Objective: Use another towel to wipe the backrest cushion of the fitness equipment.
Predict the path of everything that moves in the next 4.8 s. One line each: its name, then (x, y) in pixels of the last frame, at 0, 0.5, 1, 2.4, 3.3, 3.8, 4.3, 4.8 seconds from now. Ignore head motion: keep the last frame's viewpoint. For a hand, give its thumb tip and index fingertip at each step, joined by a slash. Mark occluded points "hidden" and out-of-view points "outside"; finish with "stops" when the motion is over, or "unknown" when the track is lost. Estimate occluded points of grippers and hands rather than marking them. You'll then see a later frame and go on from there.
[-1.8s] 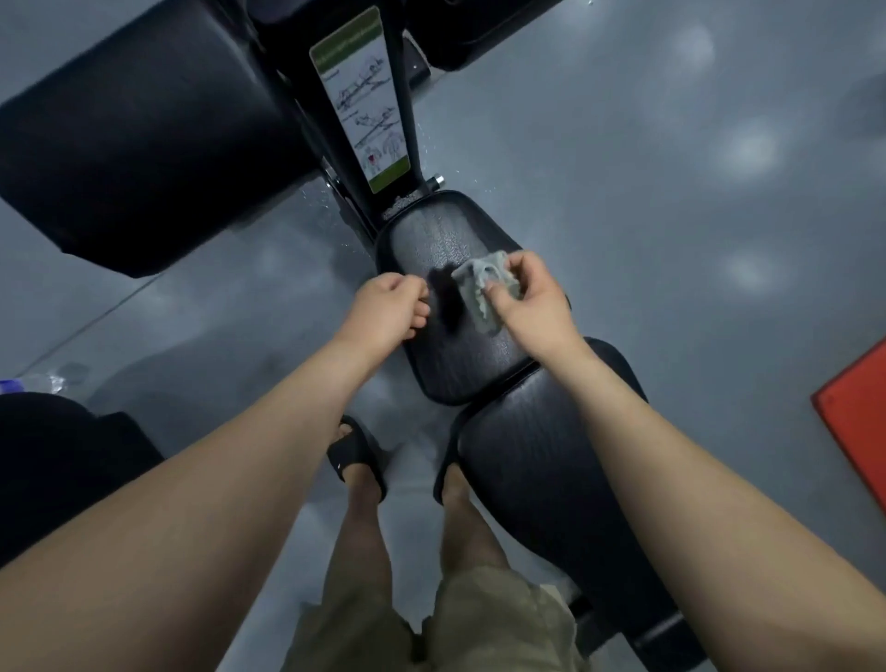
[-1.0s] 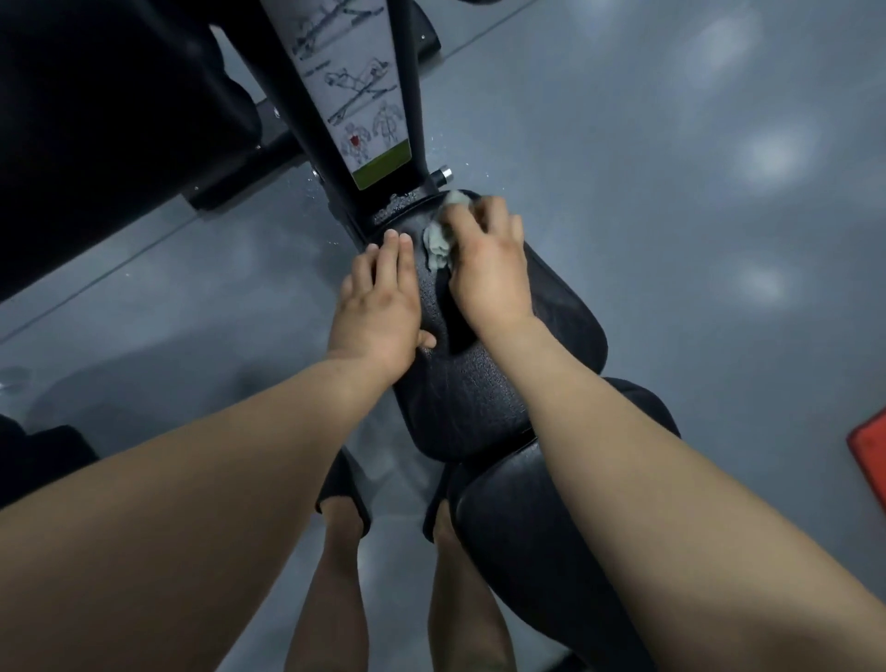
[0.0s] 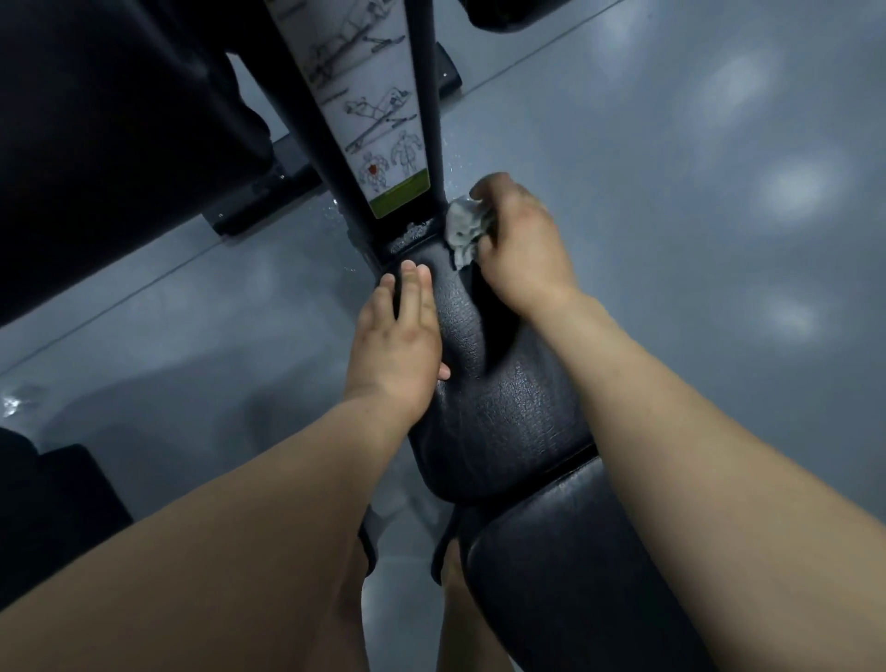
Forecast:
small pale green towel: (467, 227) (420, 220) (372, 254) hidden (537, 301) (548, 294) (557, 297) (543, 283)
left hand: (449, 362)/(415, 264) (448, 371)/(412, 274) (421, 383)/(396, 306) (424, 383)/(393, 304) (477, 360)/(457, 281) (494, 377)/(483, 259) stops
right hand: (496, 237)/(477, 206) (428, 218)/(443, 218) (386, 245)/(396, 250) (419, 233)/(416, 238) (555, 309)/(551, 296) (562, 306)/(550, 291) (562, 299)/(562, 302) (546, 311)/(541, 286)

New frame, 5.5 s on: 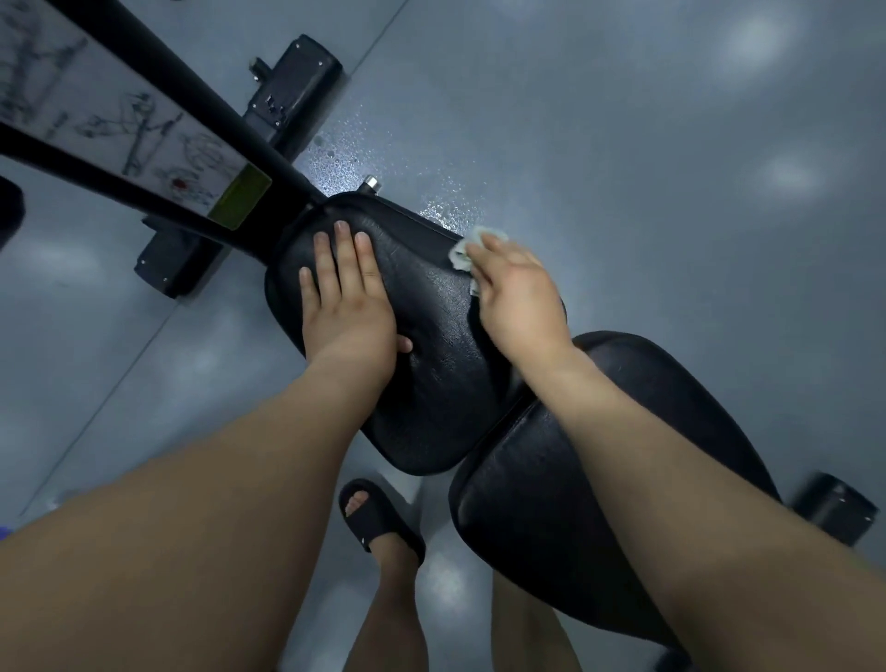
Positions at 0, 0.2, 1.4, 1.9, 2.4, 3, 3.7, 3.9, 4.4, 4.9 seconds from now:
small pale green towel: (472, 254) (501, 263) (477, 356) (452, 391) (451, 402) (368, 423) (260, 287) (317, 261) (279, 327) (309, 364)
left hand: (407, 340)/(351, 231) (407, 341)/(350, 231) (413, 340)/(350, 231) (414, 341)/(350, 232) (371, 360)/(333, 311) (303, 420)/(311, 352) (261, 427)/(275, 401) (263, 425)/(278, 399) (283, 361)/(259, 308) (295, 379)/(304, 366)
right hand: (481, 273)/(472, 250) (510, 280)/(507, 253) (489, 383)/(479, 364) (463, 419)/(452, 400) (453, 436)/(448, 420) (389, 444)/(366, 425) (301, 312)/(263, 287) (353, 279)/(327, 266) (329, 338)/(286, 320) (340, 373)/(312, 363)

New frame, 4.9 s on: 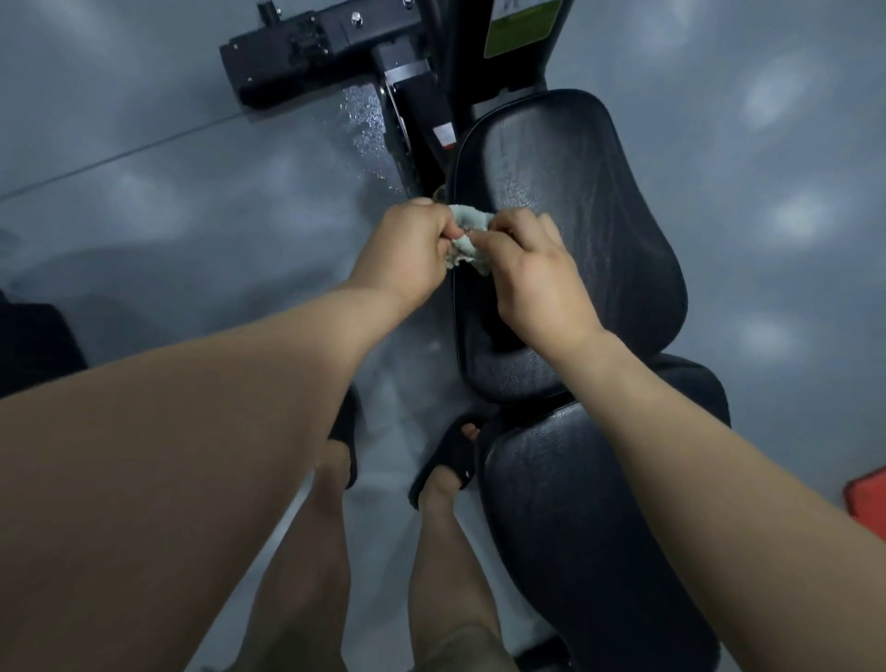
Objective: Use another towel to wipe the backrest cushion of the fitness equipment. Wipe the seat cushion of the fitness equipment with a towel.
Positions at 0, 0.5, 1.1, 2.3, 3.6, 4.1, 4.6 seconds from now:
small pale green towel: (468, 236) (476, 351) (511, 406) (662, 312) (611, 327) (608, 416) (554, 463)
left hand: (439, 242)/(453, 236) (449, 356)/(460, 351) (474, 423)/(473, 424) (637, 304)/(636, 294) (528, 363)/(549, 334) (530, 364)/(548, 344) (473, 467)/(490, 444)
right hand: (500, 260)/(478, 235) (507, 369)/(488, 354) (540, 415)/(523, 411) (687, 333)/(676, 320) (628, 356)/(619, 334) (627, 435)/(617, 416) (552, 476)/(550, 448)

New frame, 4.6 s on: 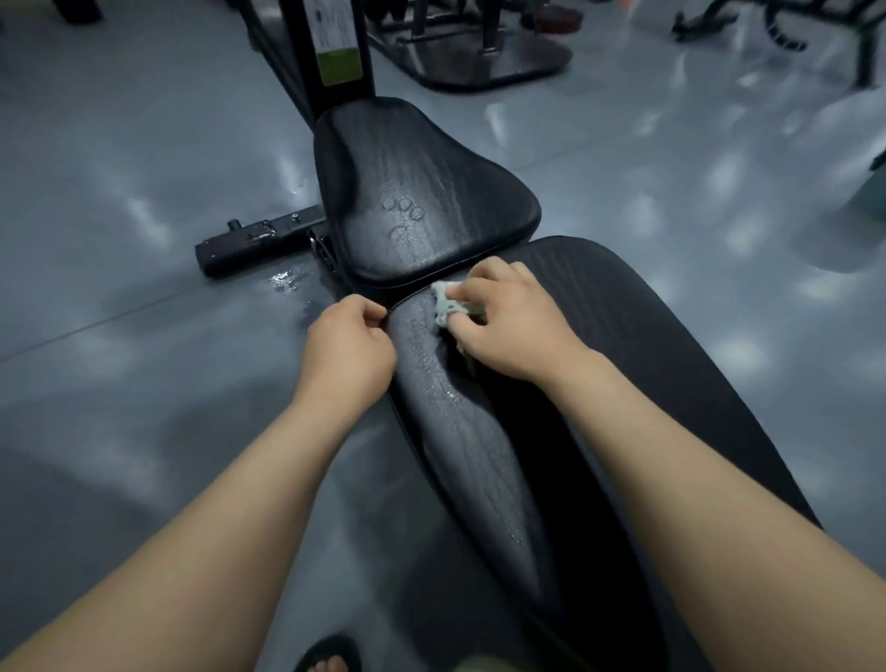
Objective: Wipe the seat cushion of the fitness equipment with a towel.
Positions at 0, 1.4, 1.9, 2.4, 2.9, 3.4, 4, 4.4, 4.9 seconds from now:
small pale green towel: (451, 303) (378, 225) (416, 325) (408, 303) (386, 325) (401, 329) (385, 376) (425, 458) (491, 566)
left hand: (360, 331)/(379, 313) (375, 361)/(381, 373) (381, 375)/(400, 360) (374, 392)/(381, 338) (360, 374)/(373, 362) (380, 341)/(379, 336) (364, 414)/(369, 401) (404, 492)/(408, 494) (465, 590)/(467, 592)
right hand: (451, 311)/(445, 296) (403, 224)/(376, 219) (420, 342)/(413, 323) (419, 304)/(401, 304) (397, 327)/(383, 326) (418, 343)/(396, 327) (405, 390)/(381, 395) (458, 467)/(421, 476) (532, 571)/(493, 571)

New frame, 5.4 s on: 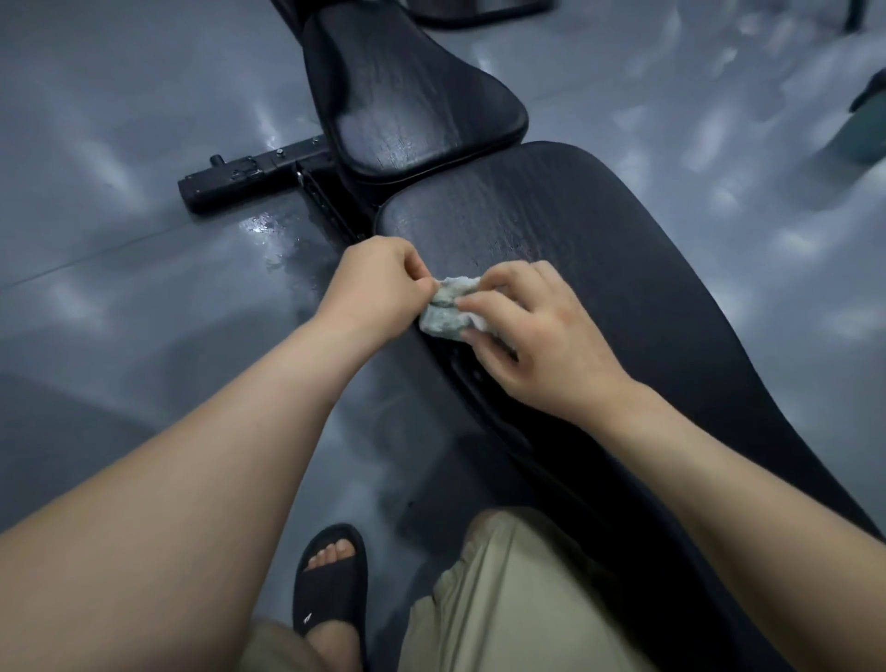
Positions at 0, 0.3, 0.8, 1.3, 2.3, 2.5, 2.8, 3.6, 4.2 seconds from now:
small pale green towel: (451, 308) (454, 306) (448, 329) (492, 201) (557, 205) (559, 184) (512, 156) (626, 202) (636, 221)
left hand: (428, 279)/(425, 286) (421, 268)/(428, 271) (407, 261)/(426, 264) (400, 263)/(412, 254) (498, 218)/(486, 207) (500, 232)/(486, 215) stops
right hand: (473, 321)/(468, 302) (477, 325)/(455, 312) (457, 353)/(430, 331) (498, 212)/(497, 207) (558, 235)/(546, 207) (566, 212)/(558, 168) (507, 177)/(498, 163) (638, 196)/(639, 213) (646, 219)/(652, 222)

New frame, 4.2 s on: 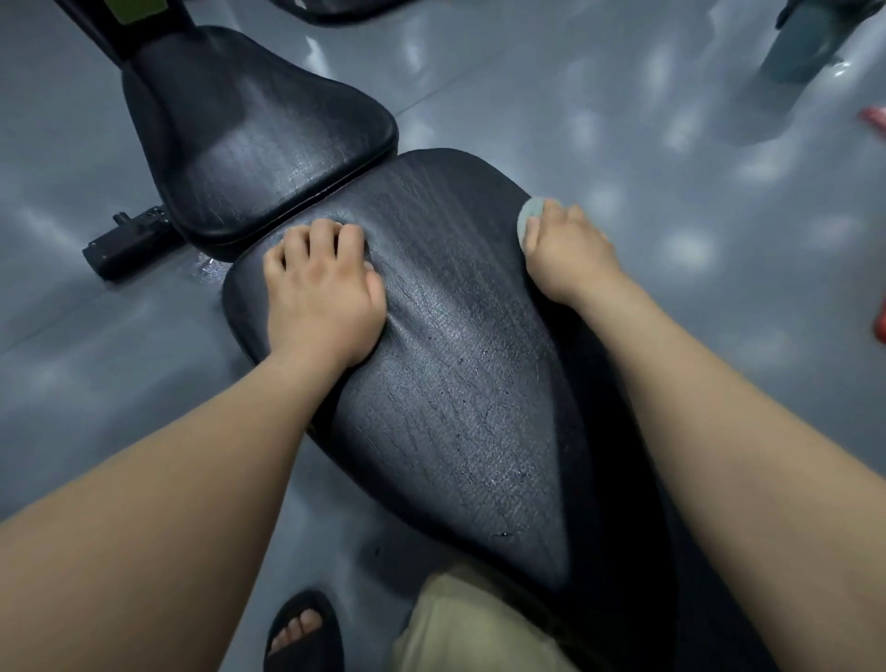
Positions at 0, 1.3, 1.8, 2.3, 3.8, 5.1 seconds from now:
small pale green towel: (530, 220) (422, 233) (464, 269) (489, 271) (499, 308) (542, 270)
left hand: (364, 268)/(351, 251) (362, 265)/(351, 247) (361, 264)/(349, 246) (361, 265)/(346, 247) (378, 355)/(356, 304) (375, 358)/(354, 305)
right hand: (537, 218)/(550, 216) (425, 260)/(414, 216) (460, 302)/(457, 250) (478, 300)/(490, 249) (492, 338)/(496, 284) (566, 289)/(560, 302)

